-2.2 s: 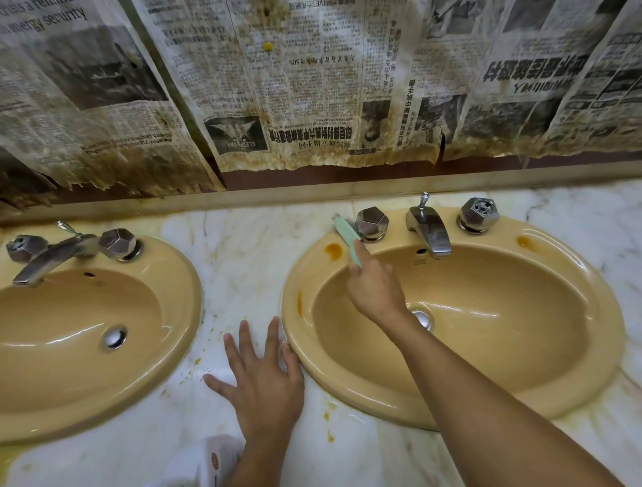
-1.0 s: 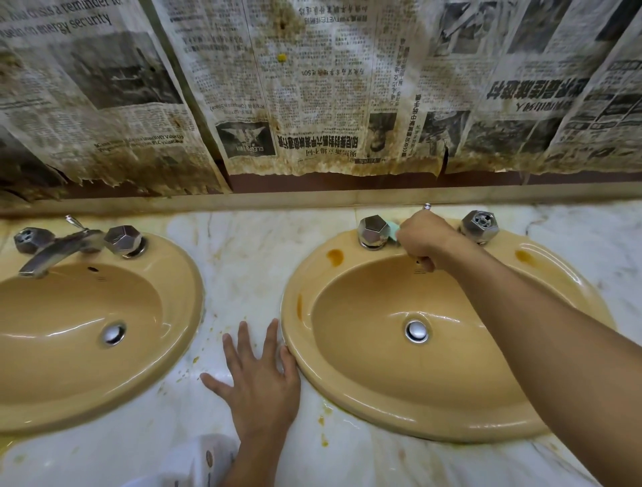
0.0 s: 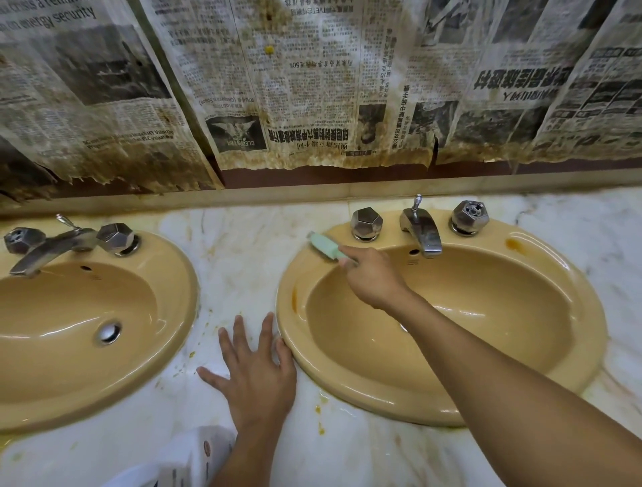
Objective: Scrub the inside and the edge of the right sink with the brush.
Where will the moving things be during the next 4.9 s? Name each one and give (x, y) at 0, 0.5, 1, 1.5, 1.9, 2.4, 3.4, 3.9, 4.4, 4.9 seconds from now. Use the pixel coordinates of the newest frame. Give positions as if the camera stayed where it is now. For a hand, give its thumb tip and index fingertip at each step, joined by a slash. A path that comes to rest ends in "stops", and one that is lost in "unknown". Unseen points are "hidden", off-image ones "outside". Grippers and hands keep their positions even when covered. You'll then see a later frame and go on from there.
light green scrub brush: (329, 248) (346, 233) (349, 238) (350, 240) (319, 264) (309, 311) (315, 312) (321, 326) (315, 326) (348, 332)
left hand: (275, 341)/(264, 314) (275, 342)/(264, 315) (277, 342)/(265, 315) (276, 341)/(264, 315) (280, 357)/(265, 327) (282, 356)/(266, 327) (282, 356)/(267, 328) (282, 356)/(267, 329) (283, 358)/(269, 328) (286, 355)/(277, 332)
right hand: (347, 255)/(336, 243) (359, 243)/(352, 229) (364, 246)/(359, 231) (366, 247)/(357, 234) (342, 272)/(328, 257) (337, 309)/(319, 300) (345, 310)/(327, 305) (349, 319)/(330, 316) (346, 322)/(329, 318) (379, 334)/(361, 326)

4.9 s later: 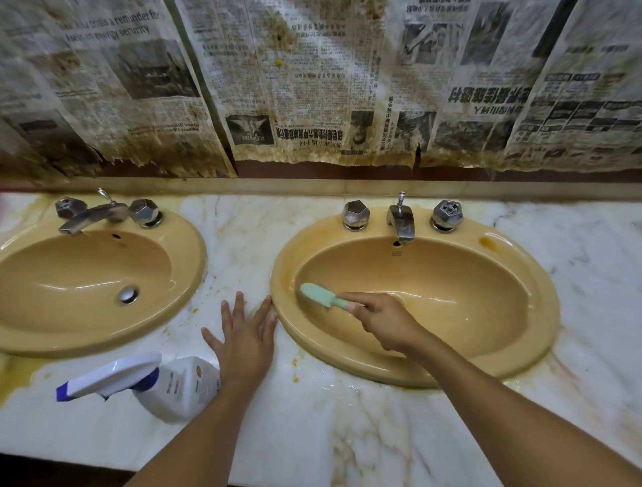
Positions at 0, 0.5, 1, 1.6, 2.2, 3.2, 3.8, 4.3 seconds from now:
light green scrub brush: (325, 297) (320, 283) (285, 281) (276, 284) (285, 302) (286, 288) (288, 267) (313, 232)
left hand: (273, 314)/(268, 297) (308, 280)/(319, 292) (283, 295)/(292, 303) (270, 292)/(264, 304) (277, 311)/(270, 314) (270, 295)/(267, 309) (282, 269)/(270, 282) (304, 237)/(308, 238)
right hand: (351, 300)/(337, 294) (333, 316)/(326, 309) (349, 326)/(348, 306) (517, 401)/(532, 366) (517, 399)/(534, 364) stops

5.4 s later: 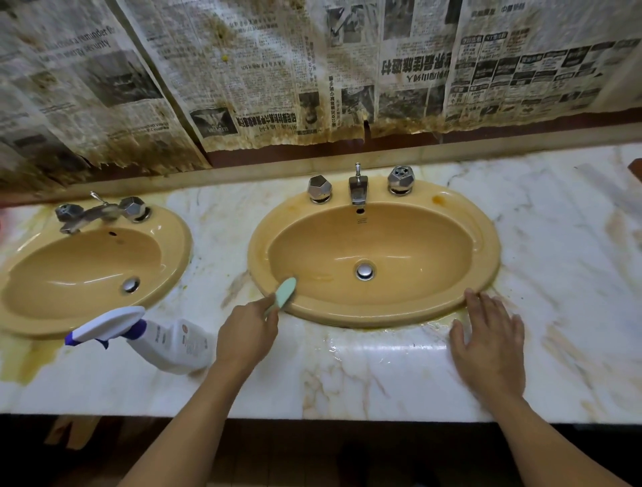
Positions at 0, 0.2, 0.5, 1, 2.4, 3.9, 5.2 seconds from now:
light green scrub brush: (283, 294) (285, 295) (280, 296) (244, 293) (304, 333) (265, 302) (362, 338)
left hand: (271, 304)/(271, 291) (277, 308)/(276, 295) (275, 309)/(272, 297) (245, 307)/(242, 302) (306, 343)/(303, 340) (271, 316)/(274, 317) (360, 360)/(343, 335)
right hand: (462, 324)/(476, 294) (464, 326)/(477, 295) (458, 325)/(475, 295) (489, 321)/(490, 298) (493, 324)/(491, 299) (492, 324)/(491, 299) (483, 340)/(478, 321)

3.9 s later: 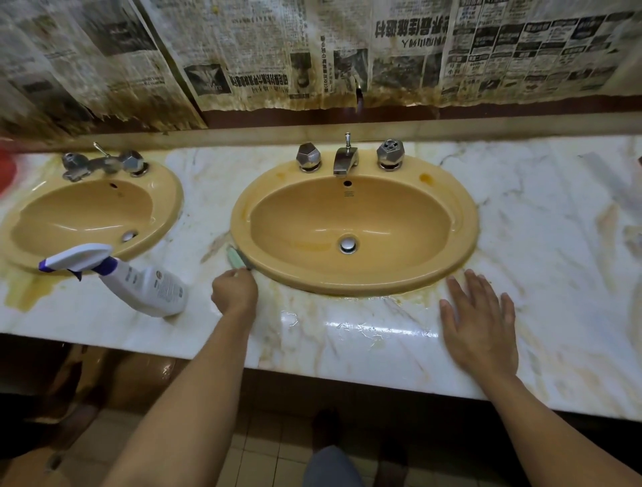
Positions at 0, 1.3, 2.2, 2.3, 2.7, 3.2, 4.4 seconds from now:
light green scrub brush: (237, 260) (318, 301) (349, 295) (345, 308) (340, 302) (343, 303) (406, 303)
left hand: (240, 273)/(245, 275) (312, 320)/(302, 296) (261, 285)/(261, 246) (269, 280)/(273, 247) (275, 280)/(278, 259) stops
right hand: (451, 302)/(458, 280) (439, 317)/(439, 299) (358, 318)/(350, 320) (360, 324)/(354, 332) (359, 311)/(359, 308) (361, 307)/(362, 299) (422, 314)/(425, 307)

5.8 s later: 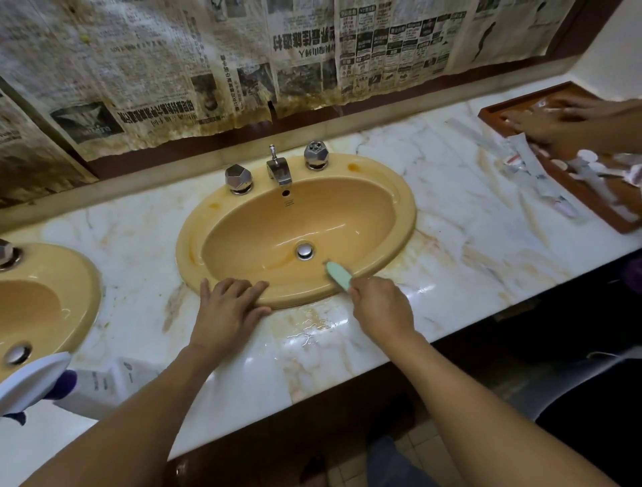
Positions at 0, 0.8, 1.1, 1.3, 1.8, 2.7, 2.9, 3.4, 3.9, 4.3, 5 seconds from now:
light green scrub brush: (341, 277) (381, 265) (364, 290) (383, 276) (399, 257) (391, 272) (398, 264) (408, 263) (417, 251) (426, 230) (456, 233)
left hand: (267, 305)/(261, 288) (293, 303)/(278, 287) (293, 304)/(278, 286) (294, 305)/(279, 287) (294, 305)/(281, 284) (293, 305)/(282, 285) (293, 305)/(282, 285) (301, 300)/(278, 287) (325, 296)/(290, 286) stops
right hand: (359, 289)/(356, 291) (392, 280)/(382, 276) (368, 312)/(354, 306) (390, 294)/(376, 288) (409, 273)/(391, 282) (400, 284)/(389, 296) (407, 278)/(399, 294) (421, 275)/(425, 294) (428, 263)/(420, 280) (436, 239)/(429, 245) (463, 239)/(459, 235)

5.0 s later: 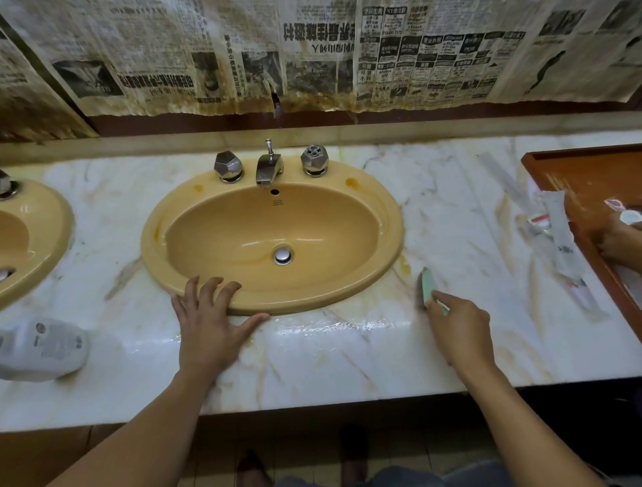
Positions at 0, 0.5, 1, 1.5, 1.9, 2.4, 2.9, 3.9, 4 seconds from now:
light green scrub brush: (429, 289) (406, 254) (392, 238) (381, 253) (416, 244) (410, 240) (408, 233) (390, 217) (388, 211)
right hand: (433, 299)/(434, 292) (410, 272)/(403, 282) (404, 249)/(399, 244) (388, 266)/(383, 254) (420, 251)/(419, 246) (419, 250)/(413, 253) (419, 245)/(410, 253) (393, 227)/(389, 228) (392, 225)/(388, 236)

